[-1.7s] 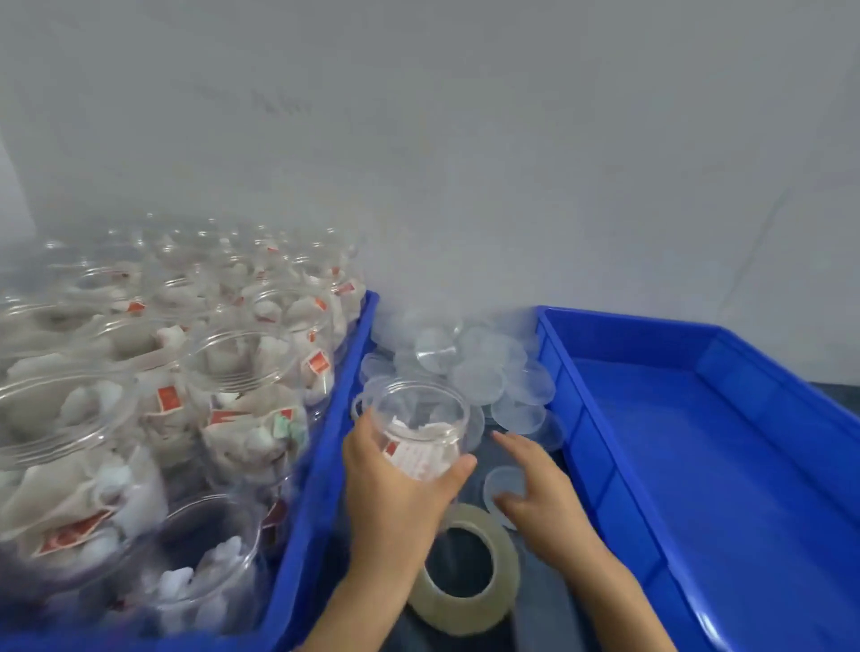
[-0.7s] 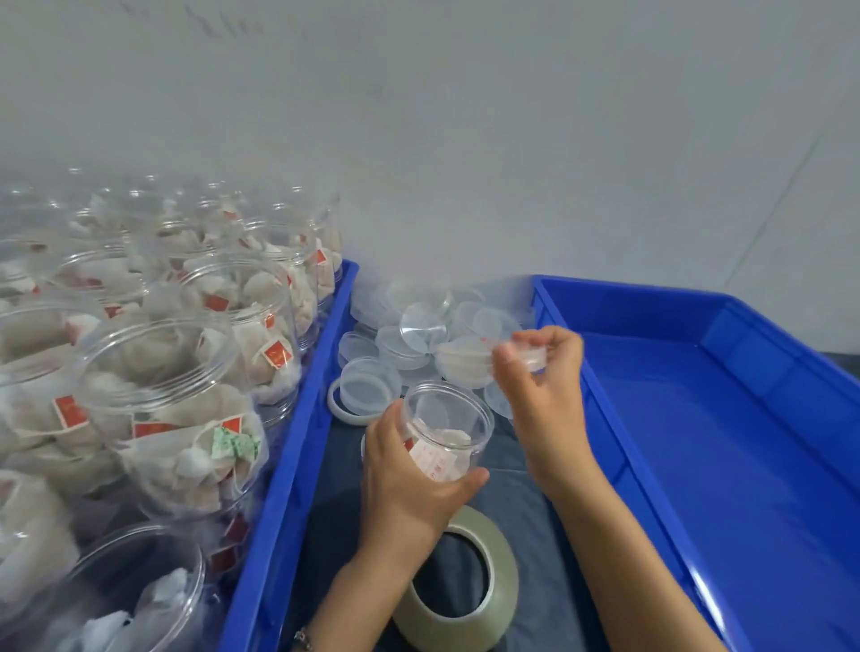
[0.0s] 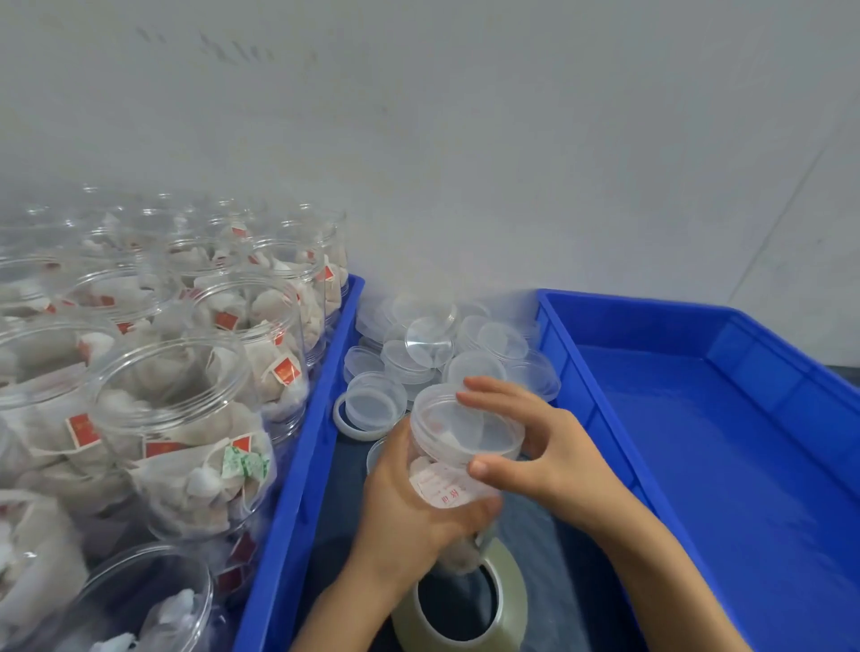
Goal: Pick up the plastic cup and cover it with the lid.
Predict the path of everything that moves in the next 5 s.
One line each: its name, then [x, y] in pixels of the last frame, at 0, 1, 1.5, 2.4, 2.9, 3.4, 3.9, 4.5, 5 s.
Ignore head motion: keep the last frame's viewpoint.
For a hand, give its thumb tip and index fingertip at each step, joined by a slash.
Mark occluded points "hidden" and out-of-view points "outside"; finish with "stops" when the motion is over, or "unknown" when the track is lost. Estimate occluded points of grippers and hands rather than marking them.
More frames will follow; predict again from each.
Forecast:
clear plastic cup of tea bags: [454, 481] [454, 478] [391, 430] [436, 491] [451, 505] stops
translucent round plastic lid: [466, 425] [465, 438] [397, 397] [439, 470] [453, 476] stops
roll of clear yellowish tape: [460, 600] [460, 600] [460, 600] [565, 544] [573, 526] [584, 593] [545, 610] [565, 526] [559, 514]
left hand: [506, 504]/[461, 410] [502, 517]/[453, 418] [448, 444]/[354, 389] [486, 536]/[415, 451] [511, 523]/[429, 423] [584, 533]/[572, 489] [498, 549]/[504, 575] [420, 522]/[423, 533] [426, 512]/[421, 523]
right hand: [460, 472]/[451, 395] [478, 431]/[466, 363] [459, 442]/[488, 373] [589, 510]/[582, 513] [575, 519]/[575, 505] [589, 585]/[565, 529] [519, 646]/[523, 526] [535, 544]/[558, 478] [531, 526]/[555, 471]

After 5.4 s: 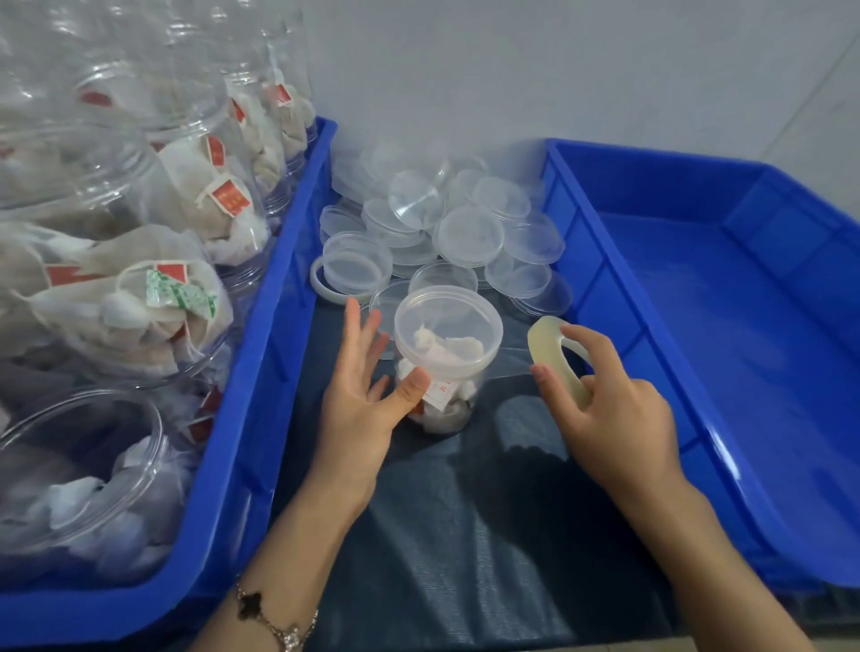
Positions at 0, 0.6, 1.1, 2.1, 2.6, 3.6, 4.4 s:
clear plastic cup of tea bags: [445, 363] [422, 421] [437, 451] [421, 387] [438, 424] [463, 416] [424, 395]
translucent round plastic lid: [447, 328] [424, 344] [442, 360] [424, 353] [443, 333] [471, 332] [420, 321]
roll of clear yellowish tape: [564, 366] [539, 347] [507, 334] [516, 350] [543, 312] [511, 321] [500, 366]
left hand: [441, 368]/[363, 289] [432, 364]/[398, 311] [417, 370]/[432, 326] [497, 409]/[375, 331] [480, 399]/[430, 320] [473, 372]/[436, 320] [459, 343]/[392, 297]
right hand: [538, 370]/[558, 325] [540, 369]/[560, 349] [507, 351]/[521, 332] [507, 392]/[506, 358] [583, 349]/[559, 310] [503, 380]/[514, 328] [455, 393]/[486, 348]

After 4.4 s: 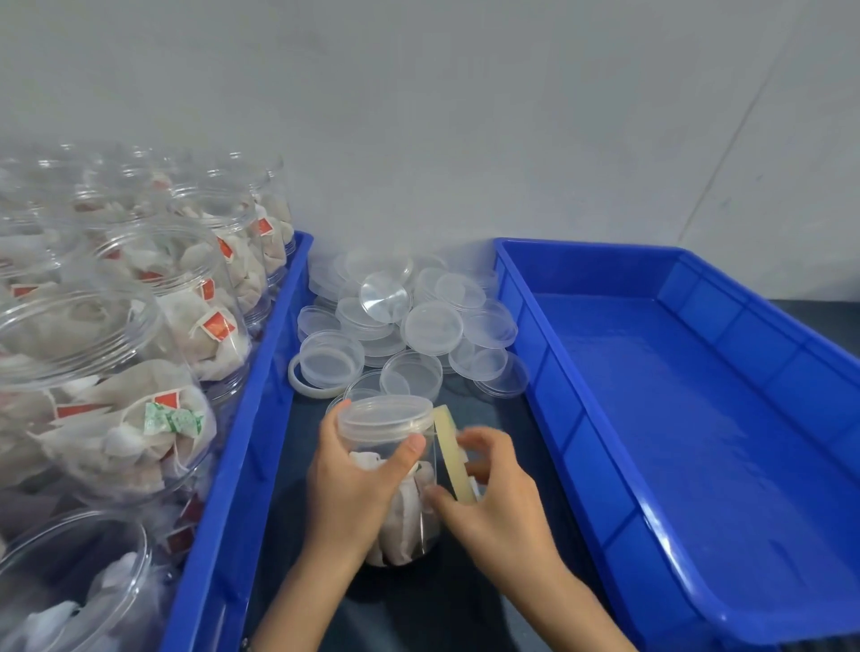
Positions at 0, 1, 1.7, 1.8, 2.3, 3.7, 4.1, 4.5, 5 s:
clear plastic cup of tea bags: [392, 487] [411, 500] [445, 482] [441, 467] [428, 462] [388, 445] [363, 425] [364, 419] [364, 454]
translucent round plastic lid: [386, 417] [413, 416] [434, 417] [432, 421] [409, 420] [392, 411] [369, 393] [369, 384] [359, 398]
roll of clear yellowish tape: [454, 457] [501, 404] [474, 378] [478, 381] [481, 413] [465, 394] [465, 397] stops
left hand: [420, 436]/[360, 396] [430, 466]/[403, 392] [408, 439]/[391, 379] [431, 430]/[386, 369] [454, 440]/[419, 352] [436, 412]/[398, 376] [413, 383]/[370, 363] [413, 379]/[371, 344] [412, 399]/[370, 349]
right hand: [418, 485]/[444, 439] [536, 387]/[521, 389] [500, 364]/[486, 374] [494, 373]/[488, 375] [469, 424]/[471, 368] [436, 395]/[424, 370] [411, 374]/[399, 361] [417, 355]/[405, 349] [435, 407]/[440, 347]

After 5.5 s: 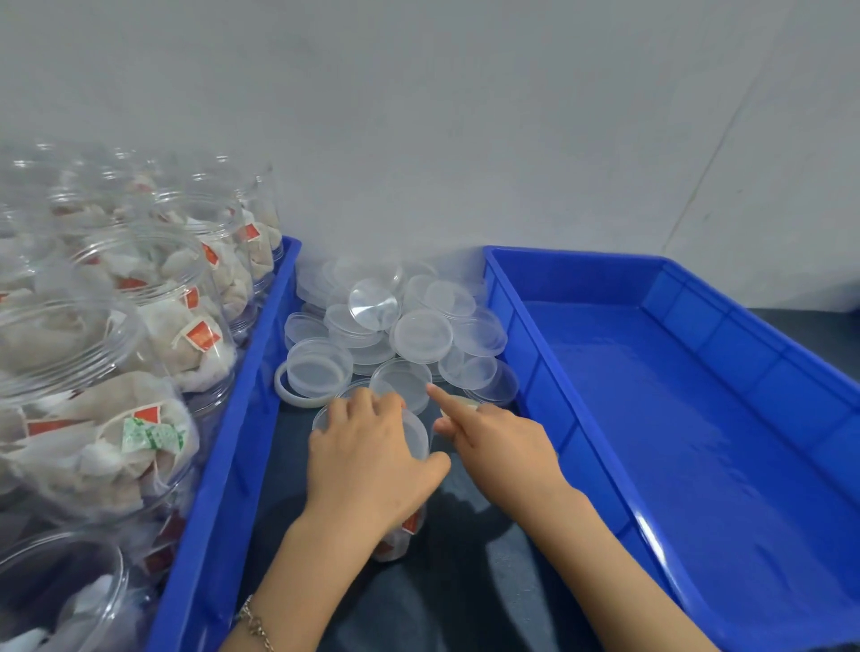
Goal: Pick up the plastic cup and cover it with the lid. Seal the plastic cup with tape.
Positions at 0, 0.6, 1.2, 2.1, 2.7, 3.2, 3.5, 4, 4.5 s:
clear plastic cup of tea bags: [383, 484] [401, 505] [396, 484] [496, 385] [561, 296] [520, 276] stops
translucent round plastic lid: [376, 430] [401, 474] [394, 453] [498, 349] [564, 271] [522, 260] stops
roll of clear yellowish tape: [466, 410] [458, 415] [451, 420] [479, 466] stops
left hand: [446, 444]/[399, 402] [457, 479]/[425, 452] [442, 411]/[426, 389] [434, 318]/[450, 293] [555, 281]/[531, 266] [501, 278]/[487, 275] [466, 258]/[442, 267] [239, 415]/[253, 392] [110, 455]/outside
right hand: [435, 418]/[425, 374] [502, 338]/[481, 347] [434, 410]/[446, 402] [445, 432]/[467, 356] [546, 300]/[560, 294] [516, 301]/[539, 283] [488, 288]/[485, 263] [193, 443]/[203, 404] [82, 491]/[127, 332]

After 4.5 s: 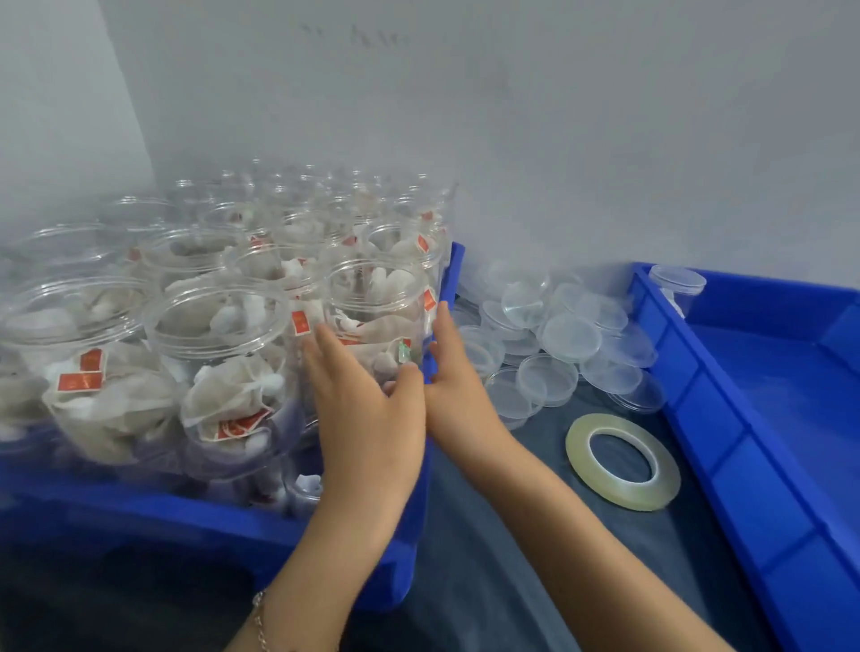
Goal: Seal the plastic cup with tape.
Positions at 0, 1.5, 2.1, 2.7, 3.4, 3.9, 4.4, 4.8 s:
roll of clear yellowish tape: [622, 461] [622, 461] [622, 461] [622, 461] [622, 461] [620, 457] [656, 476] [642, 503]
clear plastic cup of tea bags: [375, 329] [516, 431] [514, 431] [507, 433] [507, 429] [516, 426] [528, 434] [528, 434]
left hand: [399, 359]/[315, 306] [547, 465]/[473, 413] [549, 463]/[473, 411] [548, 457]/[491, 422] [547, 457]/[501, 419] [547, 464]/[488, 414] [554, 462]/[459, 405] [632, 497]/[627, 461]
right hand: [382, 378]/[417, 280] [537, 397]/[536, 388] [512, 383]/[518, 360] [476, 385]/[517, 374] [477, 412]/[466, 379] [564, 448]/[583, 417] [620, 477]/[650, 490] [647, 517]/[641, 521]

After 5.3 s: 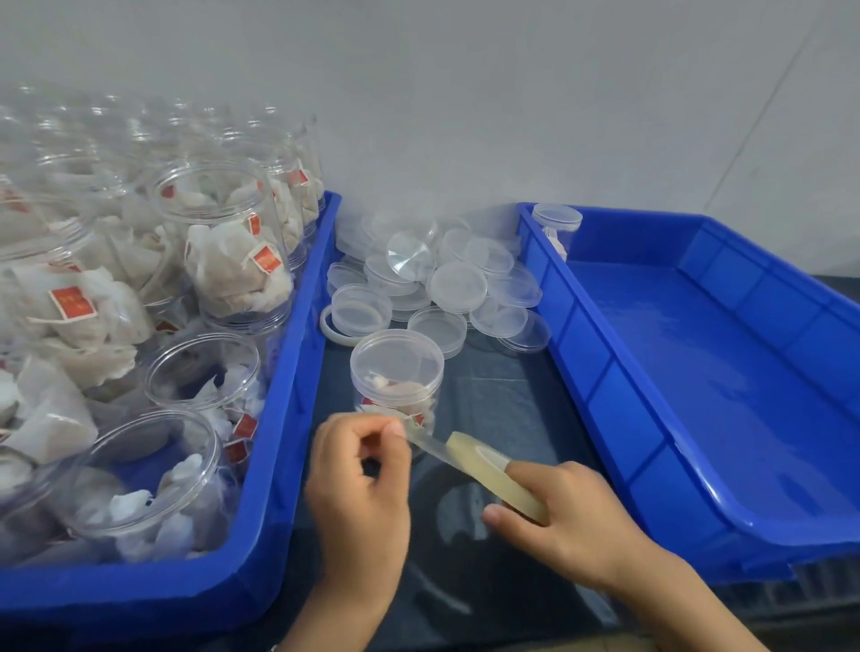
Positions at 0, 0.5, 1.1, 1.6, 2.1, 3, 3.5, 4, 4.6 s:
roll of clear yellowish tape: [497, 477] [529, 400] [517, 395] [513, 398] [513, 403] [531, 385] [520, 383] [490, 377] [497, 394]
clear plastic cup of tea bags: [396, 393] [396, 393] [396, 393] [396, 393] [396, 393] [409, 428] [433, 468] [458, 464] [432, 437]
translucent round plastic lid: [396, 364] [396, 364] [396, 364] [396, 364] [396, 364] [417, 376] [435, 384] [469, 397] [438, 377]
left hand: [392, 421]/[397, 426] [370, 405]/[374, 414] [367, 406]/[368, 412] [344, 401]/[337, 410] [346, 402]/[341, 412] [451, 438]/[389, 370] [444, 465]/[420, 392] [426, 423]/[415, 364] [496, 432]/[397, 354]
right hand: [486, 509]/[525, 512] [501, 407]/[537, 421] [496, 400]/[521, 398] [495, 402]/[514, 398] [496, 406]/[515, 408] [536, 399]/[555, 408] [527, 388]/[542, 392] [496, 395]/[509, 393] [494, 428]/[504, 410]

